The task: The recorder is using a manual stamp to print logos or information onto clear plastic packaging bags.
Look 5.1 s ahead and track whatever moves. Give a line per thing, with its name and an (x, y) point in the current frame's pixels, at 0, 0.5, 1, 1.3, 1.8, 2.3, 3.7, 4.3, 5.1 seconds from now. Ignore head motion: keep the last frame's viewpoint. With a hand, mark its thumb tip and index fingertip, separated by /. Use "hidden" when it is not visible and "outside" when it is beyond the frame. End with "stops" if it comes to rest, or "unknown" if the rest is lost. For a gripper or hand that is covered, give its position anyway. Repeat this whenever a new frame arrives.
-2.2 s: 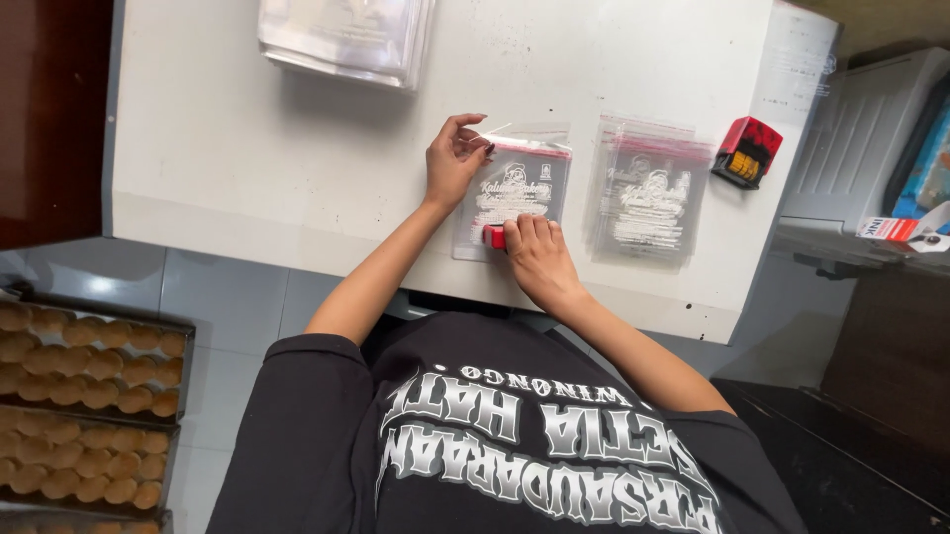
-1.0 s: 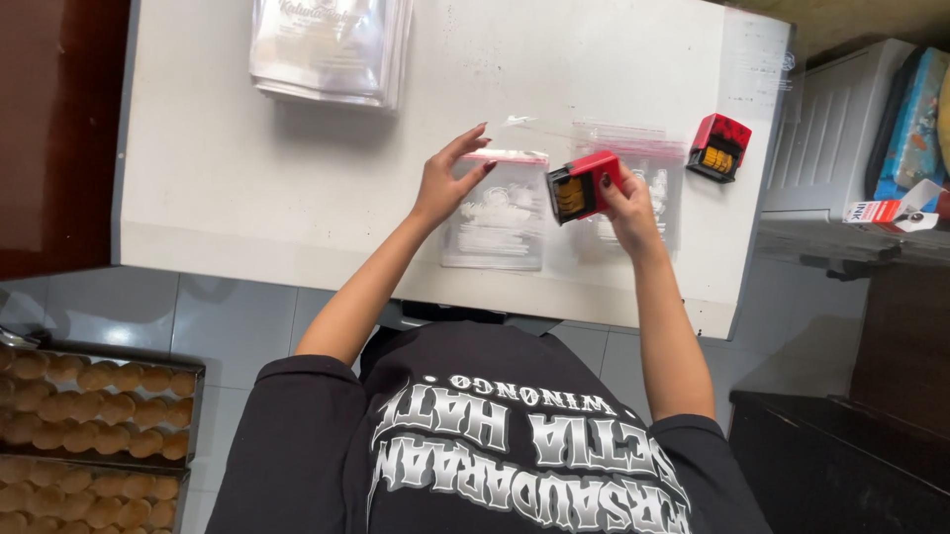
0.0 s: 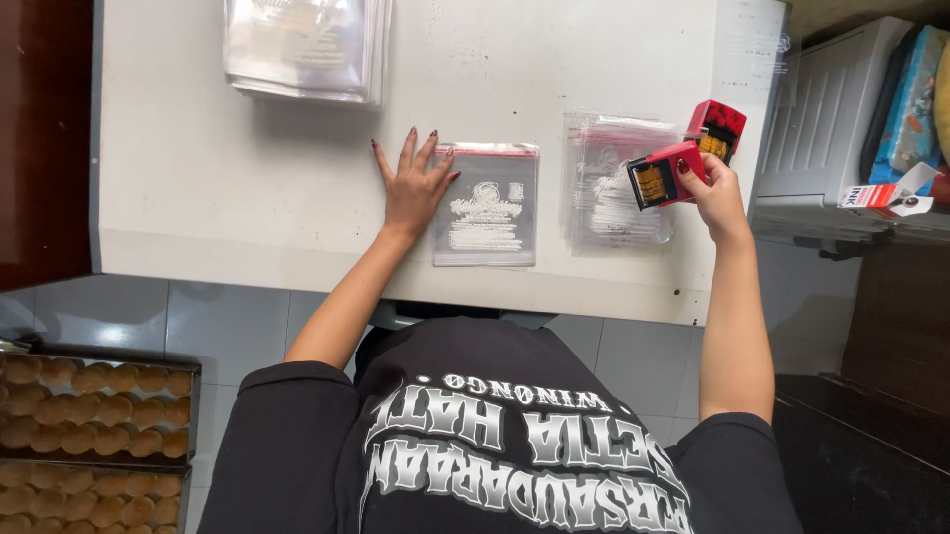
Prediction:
red self-inking stamp: (667, 177) (673, 174) (545, 217) (539, 208) (542, 216) (518, 244) (520, 224) (513, 209) (528, 229)
left hand: (456, 172)/(454, 159) (462, 178)/(468, 164) (469, 186)/(454, 141) (473, 192)/(466, 156) (478, 190)/(466, 182) (488, 194)/(471, 186) (481, 195)/(478, 191) (484, 188)/(480, 180) (485, 186)/(478, 180)
right hand: (680, 162)/(682, 161) (682, 166)/(696, 157) (562, 201)/(542, 188) (560, 189)/(540, 176) (547, 213)/(537, 191) (516, 243)/(509, 223) (524, 217)/(520, 200) (512, 207)/(507, 186) (529, 217)/(523, 208)

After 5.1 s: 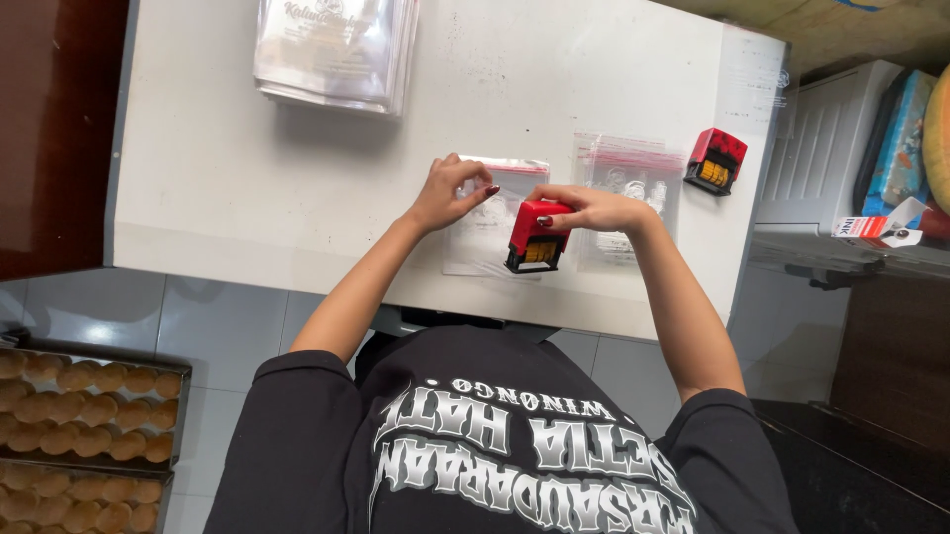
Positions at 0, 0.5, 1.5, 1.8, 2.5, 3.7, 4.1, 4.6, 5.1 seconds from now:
red self-inking stamp: (539, 236) (535, 214) (555, 197) (571, 188) (541, 209) (510, 254) stops
left hand: (498, 191)/(491, 186) (497, 192)/(486, 190) (478, 185)/(482, 172) (479, 182)/(480, 169) (475, 176)/(473, 153) (475, 165)/(480, 153) stops
right hand: (542, 224)/(535, 215) (540, 203)/(529, 190) (559, 191)/(552, 172) (594, 165)/(580, 156) (550, 196)/(540, 185) (519, 264)/(512, 237) (496, 215)/(505, 216) stops

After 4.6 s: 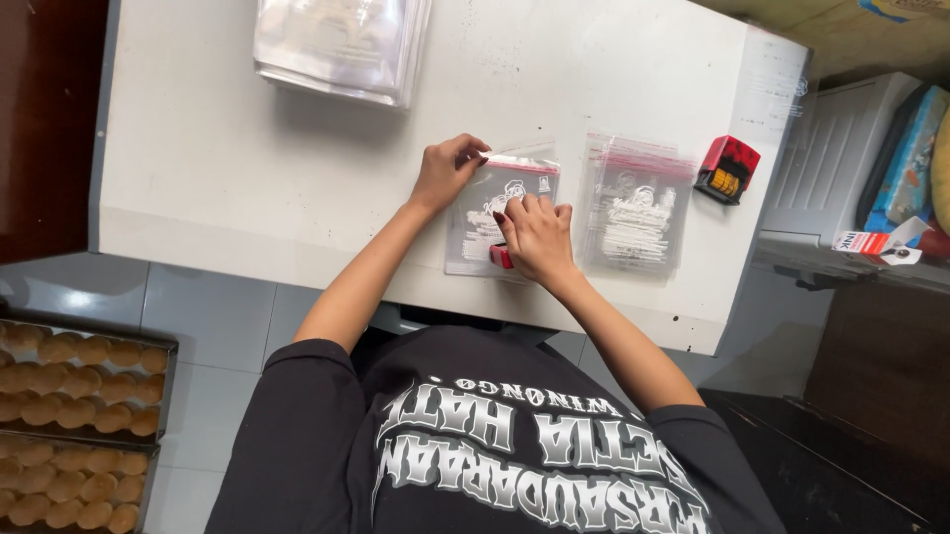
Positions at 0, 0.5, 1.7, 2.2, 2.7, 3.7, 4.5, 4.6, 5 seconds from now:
red self-inking stamp: (509, 255) (510, 256) (572, 210) (608, 183) (662, 197) (704, 186) (682, 197) stops
clear printed plastic bag: (503, 206) (504, 208) (510, 209) (580, 192) (627, 197) (646, 198) stops
thin stack of clear printed bags: (500, 218) (500, 218) (500, 218) (500, 218) (500, 218) (516, 230) (506, 227) stops
left hand: (479, 163)/(486, 150) (480, 164)/(488, 153) (496, 168)/(501, 154) (489, 148)/(490, 117) (549, 183)/(552, 158) (520, 190)/(529, 161) (497, 187)/(497, 170) (498, 186)/(498, 170) (494, 179)/(495, 167)
right hand: (496, 215)/(513, 220) (498, 213)/(514, 219) (592, 210)/(578, 180) (629, 174)/(625, 165) (700, 184)/(664, 175) (739, 175)/(719, 175) (707, 183)/(695, 183) (701, 185)/(694, 181) (693, 193)/(695, 185)

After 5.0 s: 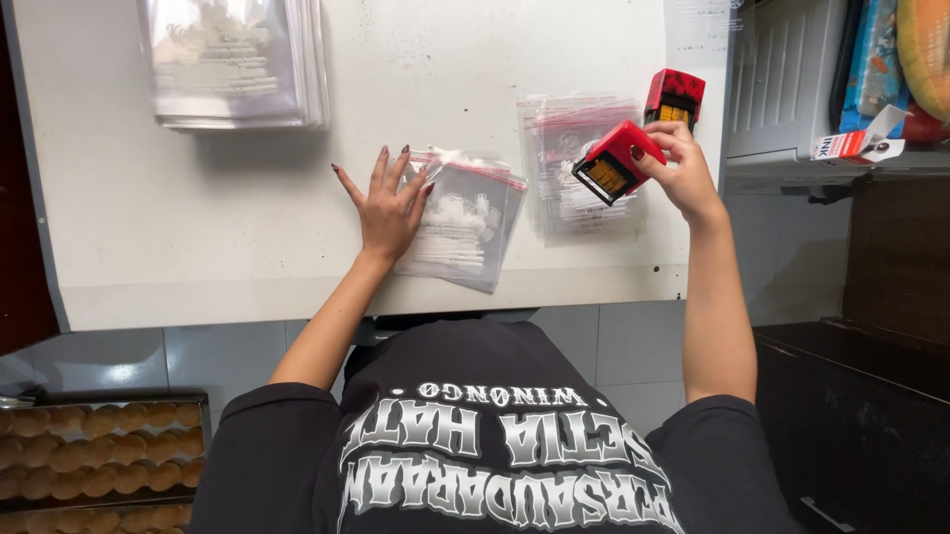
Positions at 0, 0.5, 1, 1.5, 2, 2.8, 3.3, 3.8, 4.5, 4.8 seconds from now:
red self-inking stamp: (617, 162) (518, 219) (480, 196) (502, 217) (491, 216) (481, 233) (449, 266) stops
clear printed plastic bag: (459, 220) (453, 207) (436, 210) (440, 215) (445, 221) stops
left hand: (428, 185)/(428, 173) (422, 182)/(426, 164) (411, 194)/(383, 166) (412, 182)/(417, 177) (418, 192)/(418, 170) (421, 186)/(412, 185) stops
right hand: (627, 153)/(630, 143) (544, 196)/(517, 189) (502, 175)/(488, 173) (500, 225)/(510, 205) (517, 196)/(494, 197) (488, 239)/(487, 217) (455, 274)/(450, 252) (442, 277)/(428, 249) (461, 278)/(443, 253) (456, 276)/(442, 253)

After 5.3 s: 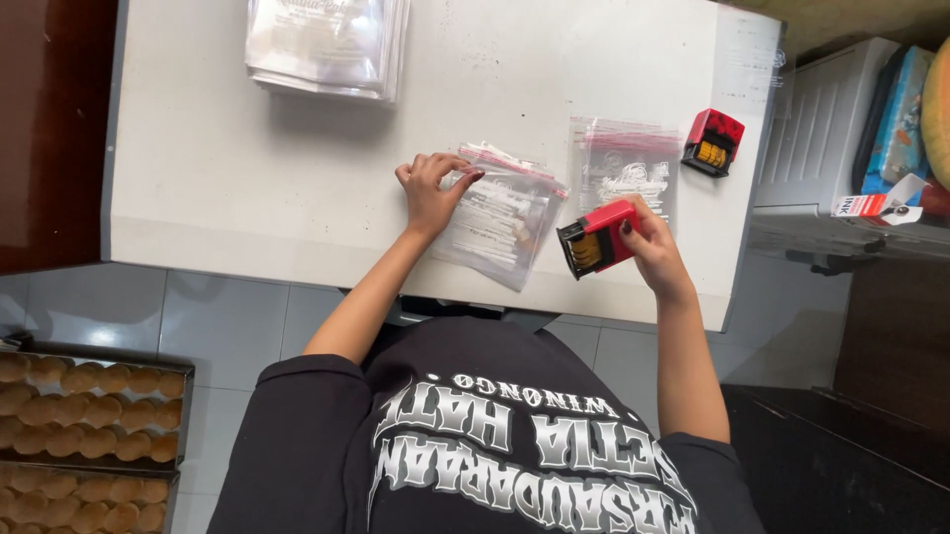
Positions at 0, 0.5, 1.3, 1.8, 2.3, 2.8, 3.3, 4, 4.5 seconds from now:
red self-inking stamp: (600, 239) (573, 225) (600, 204) (686, 202) (685, 208) (670, 204) (546, 229) (514, 220) (541, 259)
clear printed plastic bag: (497, 212) (511, 198) (551, 180) (639, 176) (629, 181) stops
left hand: (481, 172)/(472, 169) (491, 148)/(484, 147) (514, 136)/(515, 140) (480, 174)/(484, 152) (481, 181)/(480, 167) (489, 185)/(490, 160) (496, 189)/(489, 188) (494, 205)/(501, 170) (478, 216)/(492, 190)
right hand: (615, 228)/(601, 213) (591, 207)/(568, 198) (616, 181)/(601, 172) (704, 172)/(697, 174) (698, 184)/(697, 184) (683, 186)/(681, 172) (543, 228)/(544, 207) (508, 229)/(513, 207) (545, 267)/(541, 241)

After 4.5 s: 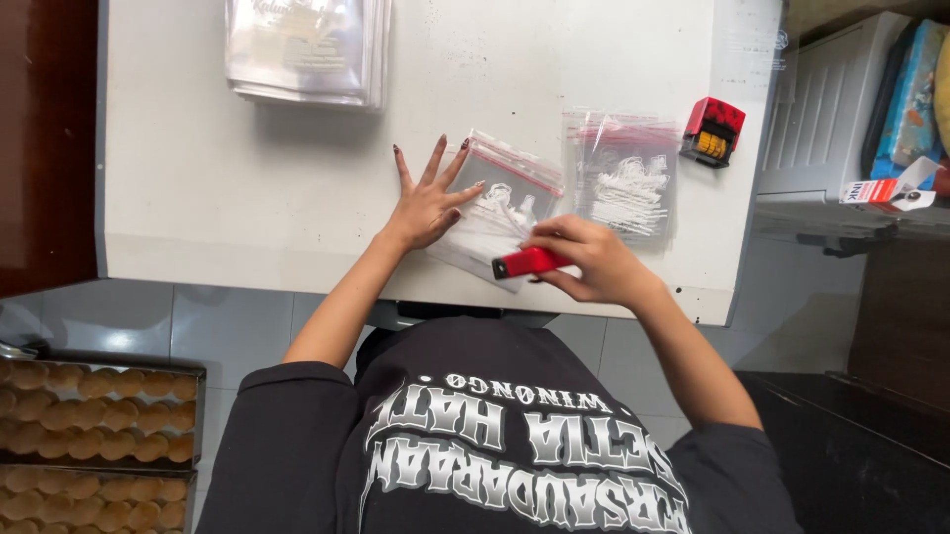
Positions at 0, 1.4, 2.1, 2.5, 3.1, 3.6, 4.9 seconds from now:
red self-inking stamp: (531, 261) (544, 253) (540, 207) (539, 195) (544, 194) (530, 200) (481, 228)
clear printed plastic bag: (494, 206) (489, 205) (479, 205) (483, 206) (480, 208) (479, 206) (478, 195)
left hand: (470, 218)/(484, 190) (467, 178)/(466, 178) (463, 165)/(467, 157) (466, 172)/(462, 160) (474, 169)/(475, 154) (470, 156)/(462, 144) (458, 141)/(446, 132)
right hand: (535, 269)/(531, 243) (580, 229)/(556, 217) (556, 178)/(536, 175) (537, 210)/(556, 180) (544, 206)/(561, 179) (522, 198)/(534, 170) (472, 237)/(472, 214)

